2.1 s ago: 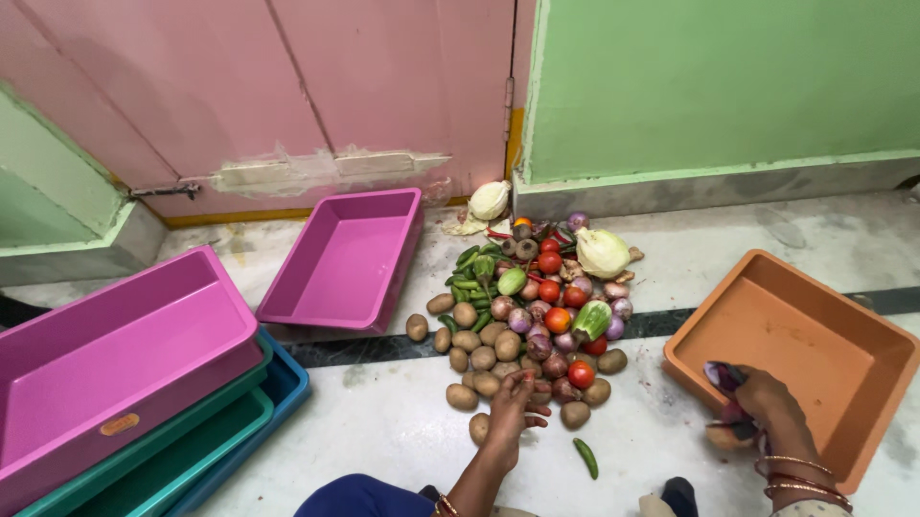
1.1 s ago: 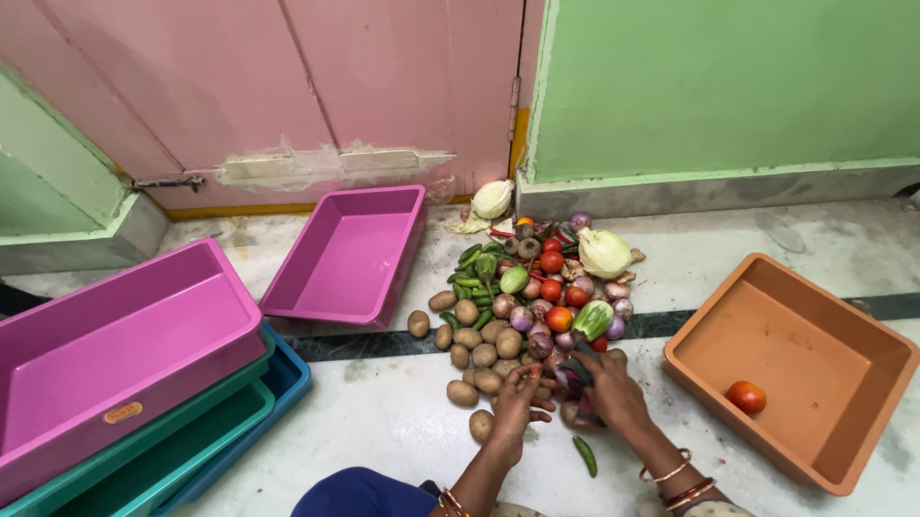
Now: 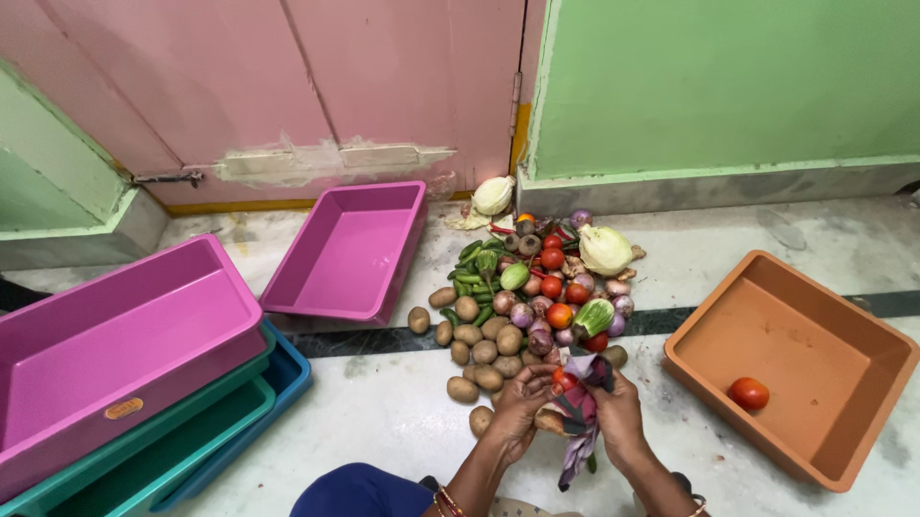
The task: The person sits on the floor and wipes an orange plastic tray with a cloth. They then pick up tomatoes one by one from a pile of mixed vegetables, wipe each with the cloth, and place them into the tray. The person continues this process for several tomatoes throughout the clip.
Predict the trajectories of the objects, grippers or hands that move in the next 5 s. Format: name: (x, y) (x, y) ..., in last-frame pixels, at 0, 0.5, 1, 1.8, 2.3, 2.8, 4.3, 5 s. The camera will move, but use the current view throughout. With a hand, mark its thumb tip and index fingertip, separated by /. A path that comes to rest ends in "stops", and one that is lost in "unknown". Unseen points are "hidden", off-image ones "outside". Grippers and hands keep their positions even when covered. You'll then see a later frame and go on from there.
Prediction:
patterned cloth: (578, 408) (556, 409) (556, 403) (547, 393) (568, 411) (558, 424) (583, 345) (642, 355)
red tomato: (563, 381) hidden hidden hidden (558, 387) hidden (695, 338) (695, 338)
left hand: (559, 387)/(557, 368) (559, 384)/(550, 364) (549, 394)/(546, 349) (544, 380)/(545, 361) (560, 394)/(565, 386) (535, 374)/(559, 382) (516, 359)/(539, 367) (515, 357)/(538, 367)
right hand: (585, 384)/(577, 368) (559, 387)/(547, 363) (563, 381)/(563, 344) (550, 400)/(548, 357) (570, 371)/(575, 370) (543, 405)/(552, 365) (604, 361)/(579, 326) (652, 342)/(637, 319)

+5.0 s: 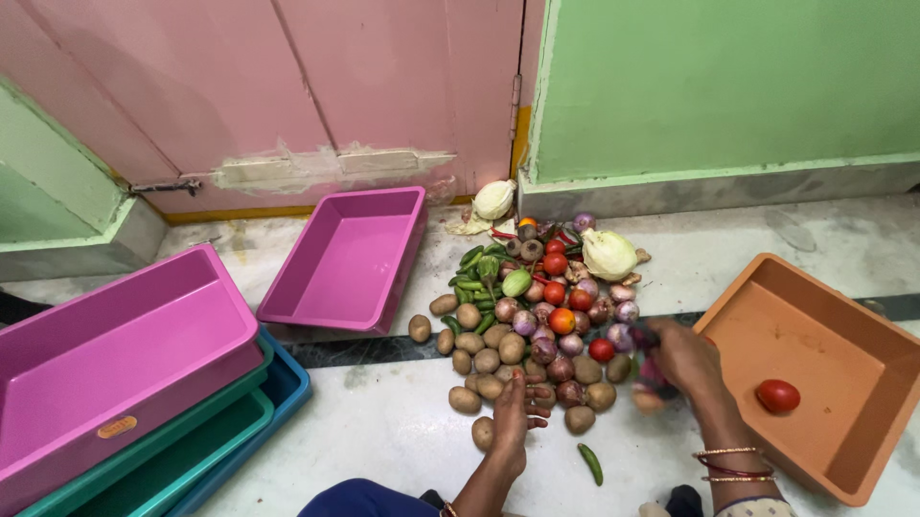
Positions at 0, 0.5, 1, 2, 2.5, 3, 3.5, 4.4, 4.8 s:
patterned cloth: (648, 368) (609, 367) (599, 369) (578, 426) (555, 404) (575, 433) (568, 426) (585, 437) (572, 425)
red tomato: (602, 349) hidden hidden hidden hidden (569, 400) (564, 401) (578, 403) (564, 403)
left hand: (517, 372)/(541, 381) (519, 375)/(541, 384) (523, 376)/(544, 387) (559, 401)/(564, 386) (559, 403)/(564, 389) (571, 401)/(571, 385) (569, 408)/(565, 392) (578, 421)/(571, 390) (569, 398)/(564, 382)
right hand: (658, 354)/(642, 330) (622, 370)/(603, 335) (616, 371)/(593, 347) (579, 425)/(564, 374) (552, 411)/(554, 372) (583, 392)/(567, 392) (581, 400)/(567, 394) (592, 392)/(580, 390) (582, 396)/(574, 377)

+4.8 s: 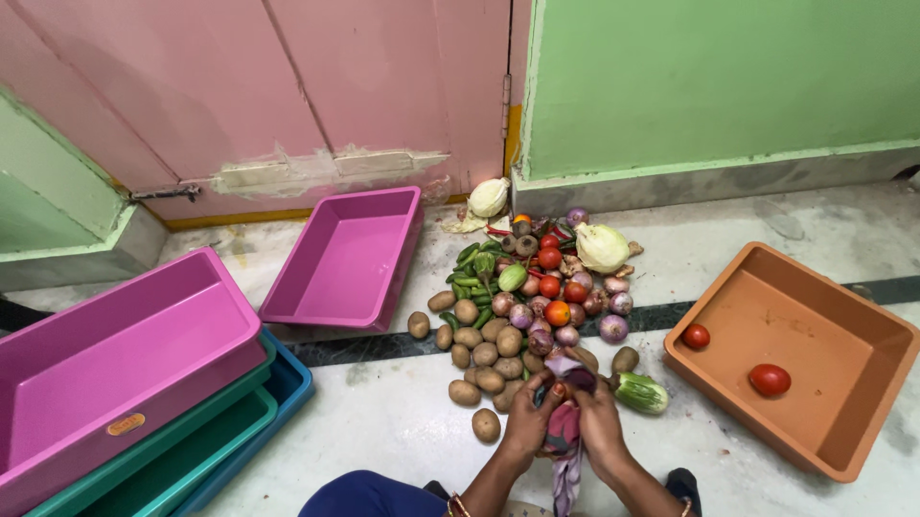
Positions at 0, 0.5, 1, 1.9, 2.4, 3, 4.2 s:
patterned cloth: (566, 412) (571, 417) (575, 418) (703, 384) (690, 378) (680, 368) (584, 426)
red tomato: (558, 391) (562, 391) (563, 392) hidden hidden hidden (686, 361)
left hand: (562, 386)/(558, 371) (569, 404)/(555, 374) (566, 396)/(553, 392) (545, 388)/(543, 383) (549, 357)/(548, 348) (573, 348)/(585, 316) (568, 395)/(573, 383)
right hand: (575, 384)/(568, 366) (572, 384)/(564, 371) (570, 386)/(565, 369) (696, 364)/(697, 345) (688, 356)/(684, 339) (691, 347)/(675, 317) (596, 409)/(602, 371)

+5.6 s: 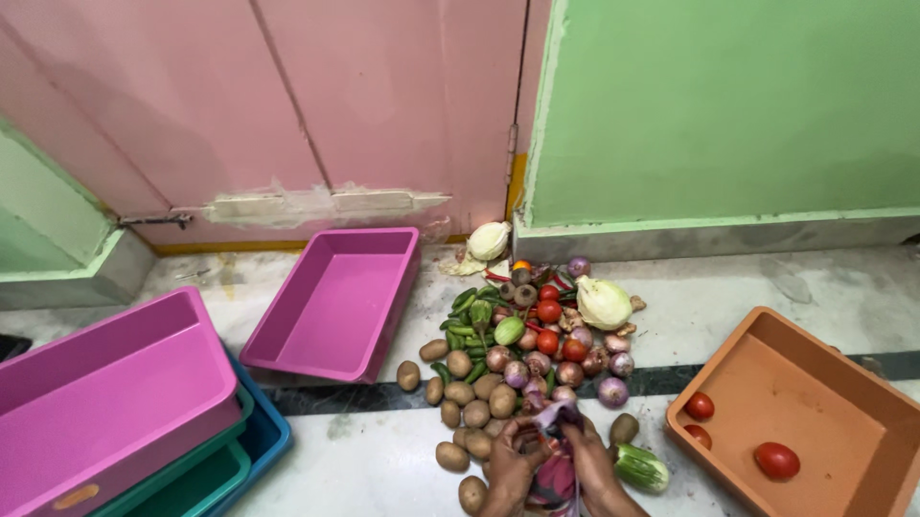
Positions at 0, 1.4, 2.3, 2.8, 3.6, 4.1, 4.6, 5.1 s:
patterned cloth: (556, 457) (561, 479) (553, 480) (567, 477) (574, 475) (723, 460) (686, 450) (635, 470)
small slender green gourd: outside outside outside outside outside outside outside (593, 507)
left hand: (556, 446)/(541, 422) (568, 469)/(557, 433) (558, 465)/(551, 429) (568, 466)/(551, 425) (562, 457)/(556, 430) (554, 447)/(554, 435) outside (581, 509)/(584, 500)
right hand: (567, 425)/(563, 414) (573, 453)/(561, 419) (567, 446)/(567, 415) (567, 438)/(567, 423) (568, 442)/(569, 419) (732, 431)/(722, 427) (686, 427)/(668, 404) (639, 490)/(637, 446)

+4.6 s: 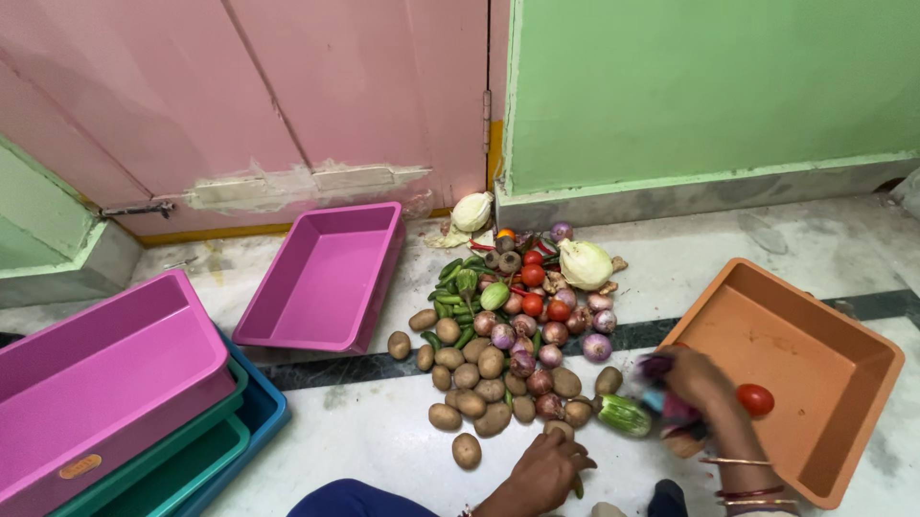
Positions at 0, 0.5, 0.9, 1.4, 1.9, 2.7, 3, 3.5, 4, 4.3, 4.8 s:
patterned cloth: (668, 395) (623, 418) (615, 400) (619, 376) (625, 362) (615, 369) (614, 364) (620, 348) (617, 345) (617, 345) (616, 337)
small slender green gourd: (576, 483) (585, 457) (524, 391) hidden hidden (518, 396) (518, 396) (518, 396) (518, 396) (518, 396) hidden
large pale cabbage: (585, 264) (585, 264) (585, 264) (585, 264) (589, 263) (472, 346) (460, 343) stops
small pale cabbage: (471, 211) (471, 211) (471, 211) (471, 211) (471, 211) (471, 211) (471, 211) (478, 212) (459, 244) (434, 254) (431, 238)
small orange tomato: (505, 234) (505, 234) (505, 234) (505, 234) (505, 234) (505, 234) (505, 234) (505, 234) (505, 234) (505, 234) (510, 255)
left hand: (578, 483)/(588, 466) (570, 455)/(574, 447) (506, 400)/(512, 375) (570, 310)/(567, 292) (616, 289)/(600, 245) (480, 374)/(472, 316) (475, 317)/(460, 296) (495, 225)/(468, 197) (480, 258)/(456, 232) (465, 261)/(439, 243) (553, 244)/(529, 236)
right hand: (668, 374)/(651, 354) (626, 435)/(623, 397) (593, 394)/(606, 367) (612, 348)/(631, 320) (624, 332)/(649, 306) (610, 343)/(624, 317) (611, 341)/(624, 311) (617, 331)/(631, 297) (620, 333)/(624, 296) stops

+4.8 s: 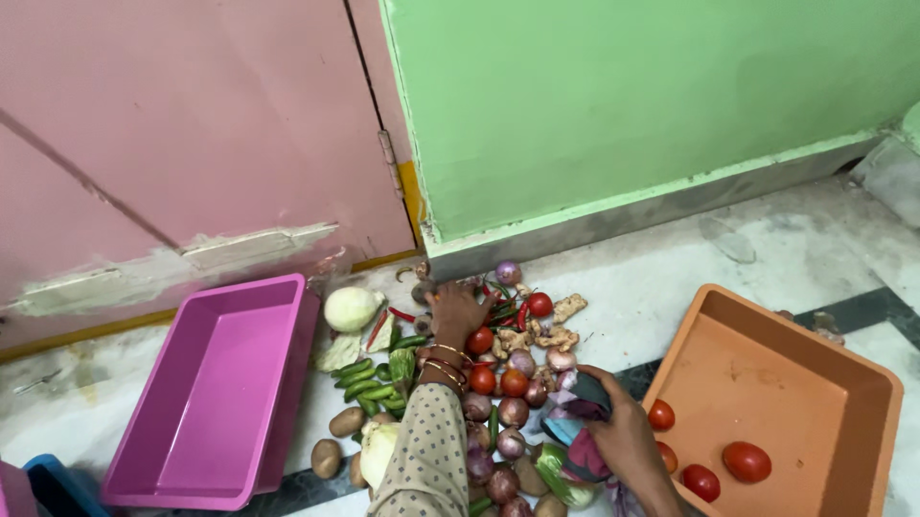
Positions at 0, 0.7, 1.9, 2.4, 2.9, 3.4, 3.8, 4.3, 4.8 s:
patterned cloth: (579, 431) (602, 432) (641, 431) (650, 429) (694, 439) (692, 437) (628, 472) outside outside
red and orange tomato: (515, 382) (515, 382) (515, 382) (515, 382) (515, 382) (539, 426) (563, 470) (537, 504) outside
small orange tomato: (449, 317) (459, 358) stops
left hand: (496, 293)/(468, 282) (525, 386)/(512, 348) (522, 349)/(514, 329) (574, 328)/(564, 296) (552, 365)/(552, 357) (591, 423)/(579, 398) (570, 481)/(552, 445) outside/(483, 510) outside
right hand: (584, 421)/(581, 370) (599, 405)/(605, 363) (647, 396)/(655, 361) (655, 387)/(664, 355) (697, 389)/(713, 359) (697, 388)/(715, 375) (619, 436)/(632, 403) outside (515, 496)/(505, 496)

